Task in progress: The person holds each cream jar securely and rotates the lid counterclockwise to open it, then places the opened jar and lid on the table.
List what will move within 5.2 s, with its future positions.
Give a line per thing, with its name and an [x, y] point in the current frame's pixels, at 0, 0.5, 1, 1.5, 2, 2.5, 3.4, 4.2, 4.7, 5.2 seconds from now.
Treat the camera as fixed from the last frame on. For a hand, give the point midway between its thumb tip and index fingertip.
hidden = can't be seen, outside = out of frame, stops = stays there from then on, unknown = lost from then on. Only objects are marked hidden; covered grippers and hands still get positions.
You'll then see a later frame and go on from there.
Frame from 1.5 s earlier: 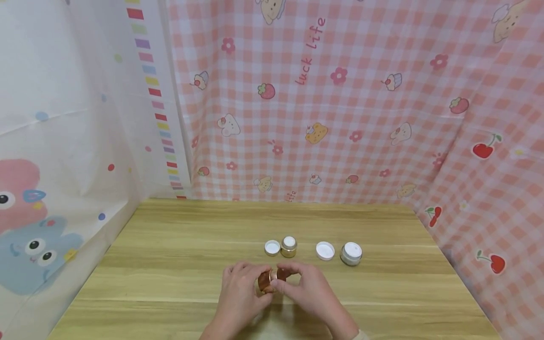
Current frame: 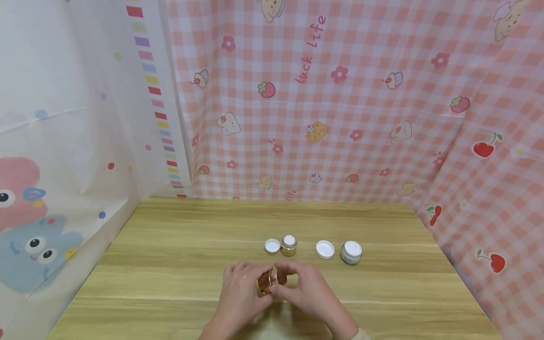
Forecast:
small gold cream jar: [265, 281] [265, 281] [264, 279] [257, 275] [244, 271] [228, 260] [210, 251] [210, 249] stops
gold jar lid with white lining: [280, 276] [283, 274] [283, 273] [284, 273] [281, 274] [265, 268] [237, 253] [232, 253] [230, 249] [229, 248]
left hand: [273, 275] [270, 275] [267, 274] [260, 271] [249, 268] [234, 259] [215, 249] [214, 247] stops
right hand: [271, 271] [273, 268] [276, 267] [275, 266] [273, 269] [260, 265] [236, 251] [230, 245] stops

